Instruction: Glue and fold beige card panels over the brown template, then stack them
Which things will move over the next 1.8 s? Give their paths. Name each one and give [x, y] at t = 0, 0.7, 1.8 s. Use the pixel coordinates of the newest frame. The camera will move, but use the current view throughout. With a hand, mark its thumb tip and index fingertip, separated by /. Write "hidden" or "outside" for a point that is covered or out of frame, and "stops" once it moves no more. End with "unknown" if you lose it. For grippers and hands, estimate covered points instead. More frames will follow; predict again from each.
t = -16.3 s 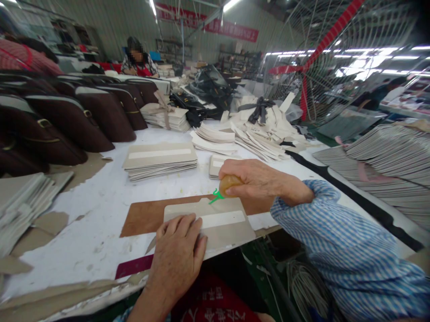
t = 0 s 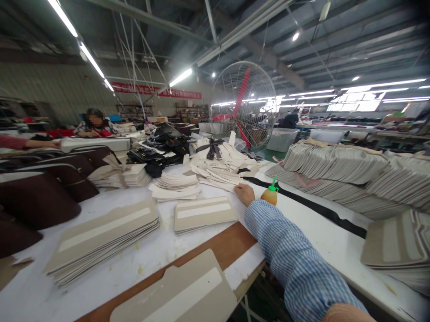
white strip: hidden [203, 239] [178, 294]
right hand: [233, 186]/[235, 187] [230, 229]/[233, 228] [210, 264]/[216, 262]

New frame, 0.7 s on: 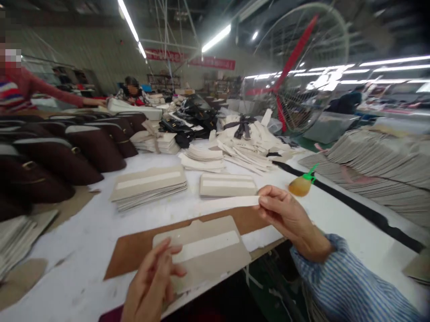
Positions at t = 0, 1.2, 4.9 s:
white strip: [228, 203] [201, 239] [196, 237]
left hand: [165, 254]/[169, 242] [166, 253]/[165, 260] [150, 258]/[177, 242]
right hand: [259, 199]/[259, 200] [230, 226]/[235, 227] [241, 243]/[243, 245]

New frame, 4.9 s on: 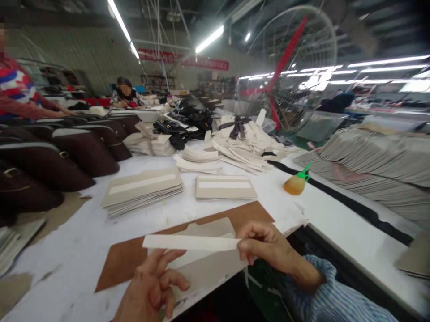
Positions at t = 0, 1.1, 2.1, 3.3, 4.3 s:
white strip: [191, 242] [195, 237] [194, 238] [190, 238] [194, 234]
left hand: [142, 268]/[172, 249] [152, 255]/[153, 267] [152, 255]/[153, 265] [154, 255]/[152, 254] [186, 269]/[178, 249]
right hand: [238, 246]/[239, 249] [225, 223]/[229, 225] [225, 226]/[229, 230] [226, 224]/[226, 222] [227, 231]/[219, 231]

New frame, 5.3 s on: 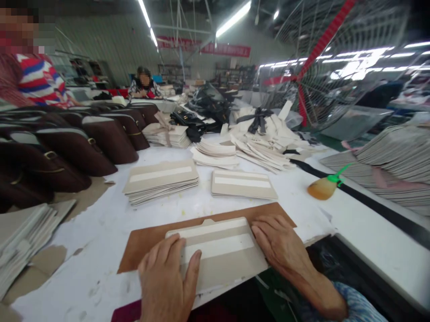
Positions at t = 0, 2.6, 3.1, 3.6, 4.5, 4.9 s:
beige card panel with white stripe: [215, 250] [253, 186] stops
beige card panel with white stripe: [161, 174] [156, 175] [156, 175] [155, 180] [203, 254] [204, 251]
right hand: [252, 230]/[247, 228] [184, 183]/[186, 183] [186, 180]/[186, 183] [195, 170]/[187, 169] [253, 270]/[241, 266] [317, 191]/[330, 182]

